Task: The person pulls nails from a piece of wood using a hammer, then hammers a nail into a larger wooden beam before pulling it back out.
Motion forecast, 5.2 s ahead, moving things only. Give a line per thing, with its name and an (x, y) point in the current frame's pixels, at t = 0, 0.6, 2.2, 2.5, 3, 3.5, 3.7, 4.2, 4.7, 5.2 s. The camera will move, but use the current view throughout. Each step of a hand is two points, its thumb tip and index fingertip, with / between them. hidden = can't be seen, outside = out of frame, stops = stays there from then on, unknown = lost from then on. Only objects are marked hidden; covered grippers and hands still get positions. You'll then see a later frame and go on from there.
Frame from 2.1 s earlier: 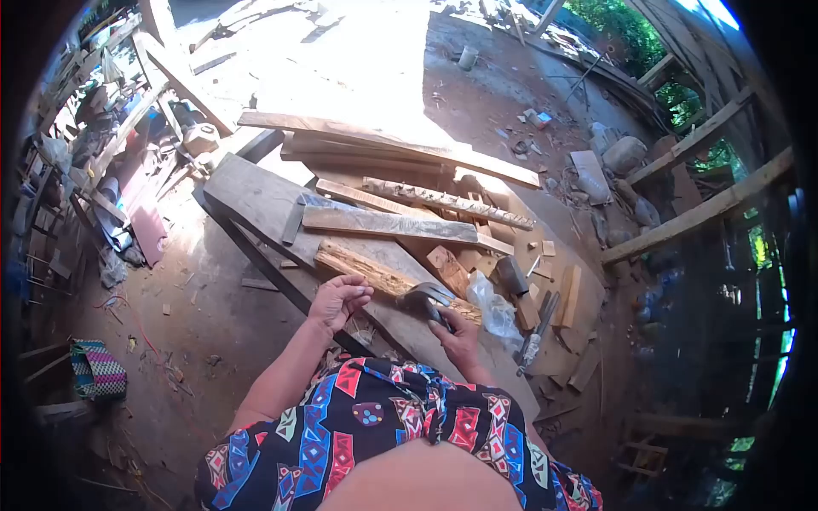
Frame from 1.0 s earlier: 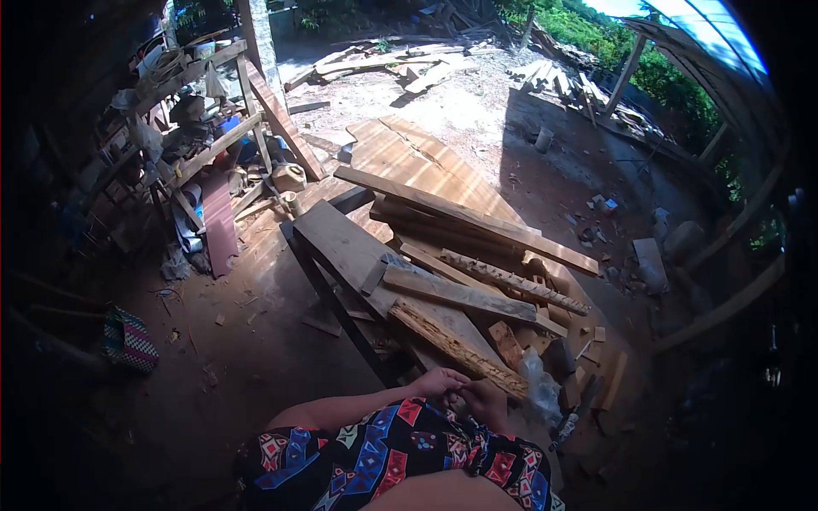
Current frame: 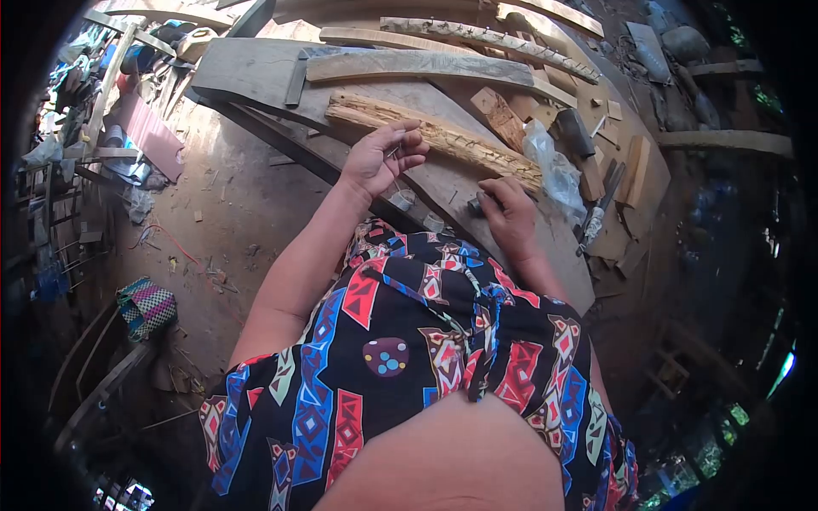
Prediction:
claw hammer: (481, 207) (509, 224) hidden hidden hidden hidden (504, 210) stops
left hand: (400, 131)/(415, 124) (405, 166)/(419, 167) (591, 440)/(602, 438) (600, 451)/(607, 452) (595, 456)/(608, 456) (592, 433)/(599, 425) (624, 460)/(629, 455) (607, 453)/(613, 453) (610, 446)/(613, 440) (595, 442)/(608, 436)
right hand: (481, 199)/(483, 188) (453, 202)/(458, 195) unknown

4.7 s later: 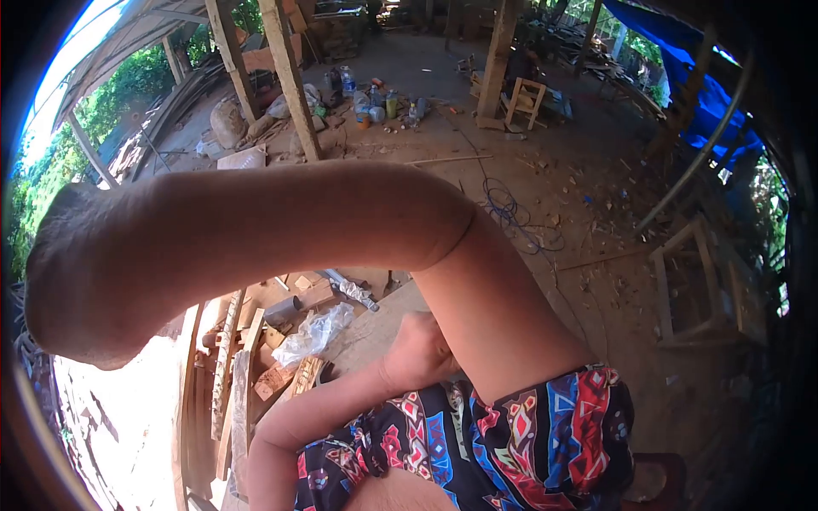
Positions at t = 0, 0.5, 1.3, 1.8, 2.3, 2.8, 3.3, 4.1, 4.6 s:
left hand: (470, 329)/(470, 320) (469, 345)/(466, 326) (474, 328)/(472, 319) (303, 287)/(323, 285) (266, 375)/(263, 368) (275, 396)/(274, 390) (278, 435)/(279, 434) (279, 429)/(281, 429) (281, 427)/(282, 428)

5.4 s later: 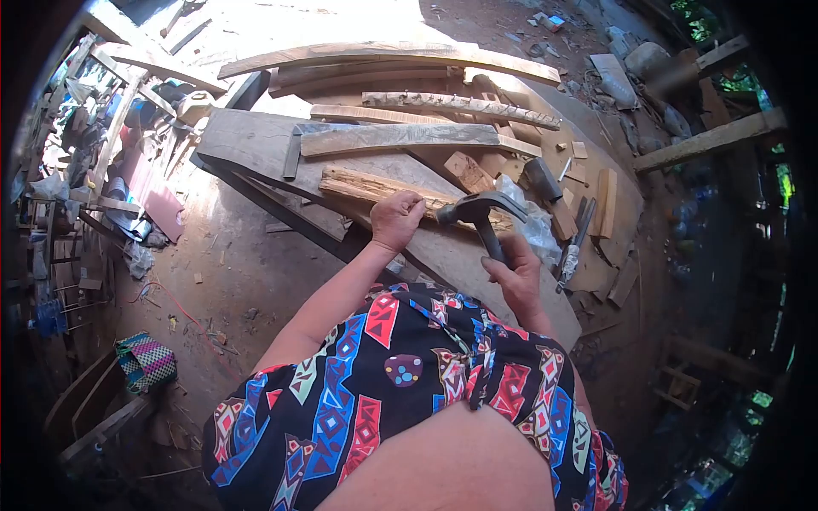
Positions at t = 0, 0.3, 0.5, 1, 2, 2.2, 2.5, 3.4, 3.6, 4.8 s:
claw hammer: (483, 222) (455, 202) (448, 205) (448, 201) (465, 198) (460, 202) (454, 211) (483, 259) (479, 259) (473, 241)
handful of nails: hidden hidden hidden hidden hidden hidden (368, 184) (390, 198) stops
left hand: (423, 202)/(420, 203) (422, 203)/(418, 206) (423, 203)/(418, 206) (381, 156)/(381, 157) (368, 152)/(371, 146) (359, 150)/(367, 148) (364, 163)/(380, 162) (377, 167)/(412, 177) (378, 157)/(418, 173) (378, 151)/(430, 177)
right hand: (483, 262)/(490, 244) (462, 234)/(465, 203) (460, 229)/(461, 199) (460, 226)/(460, 193) (468, 230)/(472, 201) (465, 233)/(471, 205) (459, 238)/(466, 216) (475, 281)/(484, 281) (478, 278)/(490, 273) (403, 202)/(399, 186)

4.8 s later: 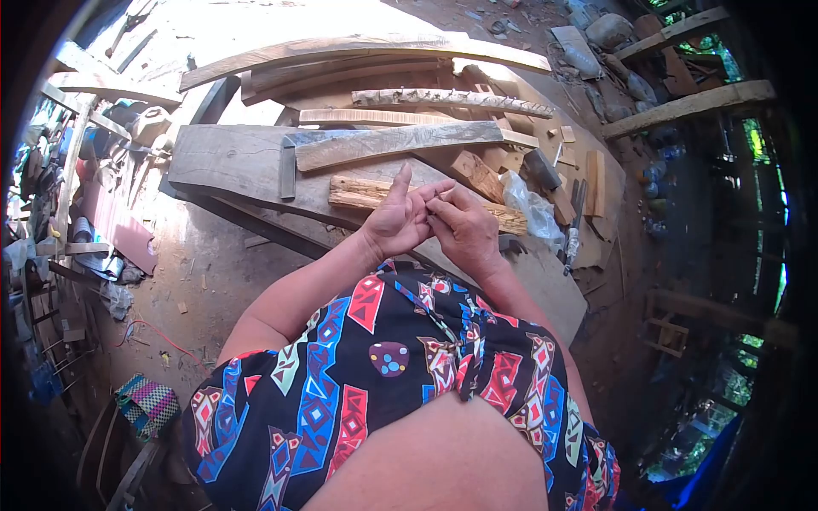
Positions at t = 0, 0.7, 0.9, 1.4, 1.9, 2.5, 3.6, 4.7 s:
claw hammer: (513, 249) (513, 249) (513, 249) (513, 249) (513, 249) (513, 249) (502, 257) (494, 192)
single nail: hidden hidden (451, 197) (442, 185) (458, 185) (437, 193) (432, 194) (438, 200)
left hand: (402, 164)/(456, 185) (411, 169)/(457, 192) (423, 188)/(445, 199) (430, 178)/(434, 185) (450, 183)/(453, 182) (436, 192)/(433, 190) (440, 195)/(435, 192) (438, 200)/(434, 198)
right hand: (436, 216)/(432, 200) (441, 212)/(440, 208) (459, 201)/(460, 198) (449, 195)/(452, 192) (463, 194)/(463, 193) (479, 226)/(480, 222) (495, 279)/(502, 274) (485, 222)/(497, 197)

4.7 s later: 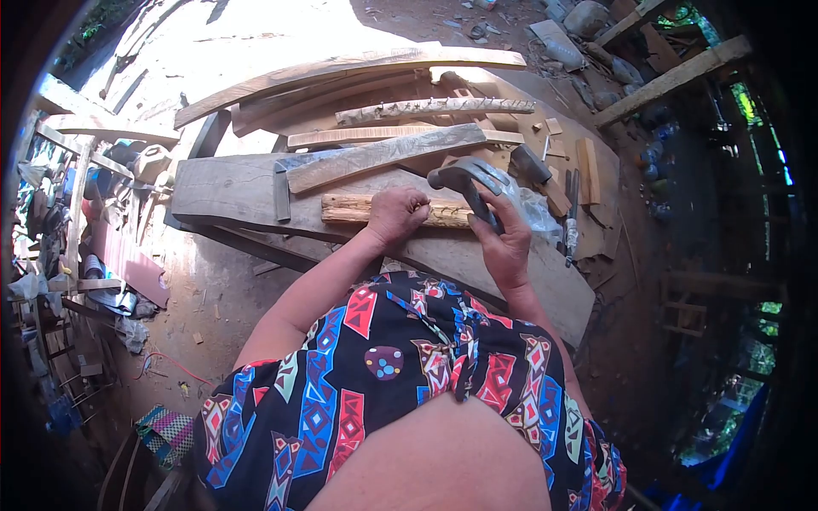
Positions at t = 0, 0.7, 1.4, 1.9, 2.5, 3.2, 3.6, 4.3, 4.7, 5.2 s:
claw hammer: (472, 190) (464, 194) (455, 195) (461, 194) (473, 258) (463, 270) (463, 270) (463, 270) (472, 256) (474, 259)
handful of nails: hidden hidden hidden hidden (389, 209) (412, 232) hidden hidden hidden hidden
single nail: hidden hidden hidden hidden hidden (423, 222) (408, 224) (398, 202) stops
left hand: (426, 207)/(423, 206) (403, 186)/(401, 184) (397, 180)/(397, 174) (385, 172)/(391, 170) (379, 175)/(406, 175) (411, 201)/(440, 205) (405, 226)/(410, 228) (398, 204)/(394, 201) (401, 201)/(396, 202) (405, 207)/(400, 205)
right hand: (471, 222)/(479, 195) (473, 218)/(476, 192) (471, 215)/(473, 190) (467, 220)/(472, 198) (472, 278)/(476, 276) (430, 229)/(431, 220) (435, 220)/(437, 226) (435, 228)/(440, 229) (468, 264)/(470, 264) (476, 280)/(484, 271)

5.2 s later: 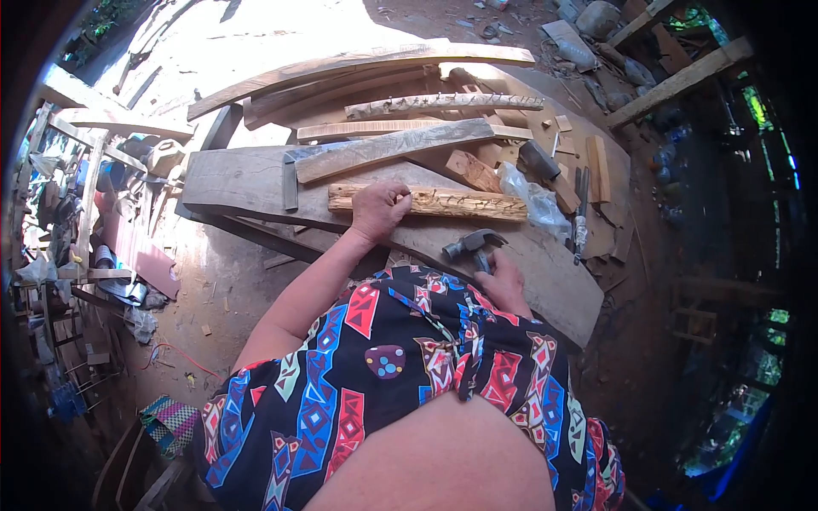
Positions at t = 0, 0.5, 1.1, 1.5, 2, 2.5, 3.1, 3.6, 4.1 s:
claw hammer: (479, 252) (466, 249) (434, 195) (427, 195) (430, 186) (444, 179) (429, 196) (437, 190) (467, 175)
left hand: (410, 197)/(406, 196) (407, 200)/(404, 198) (407, 202)/(403, 200) (381, 174)/(379, 170) (380, 176)/(376, 178) stops
right hand: (481, 274)/(489, 265) (473, 269)/(473, 252) (442, 204)/(442, 180) (440, 204)/(438, 180) (440, 202)/(438, 178) (448, 199)/(449, 173) (440, 209)/(442, 185) (441, 209)/(445, 185) (470, 192)/(472, 168)

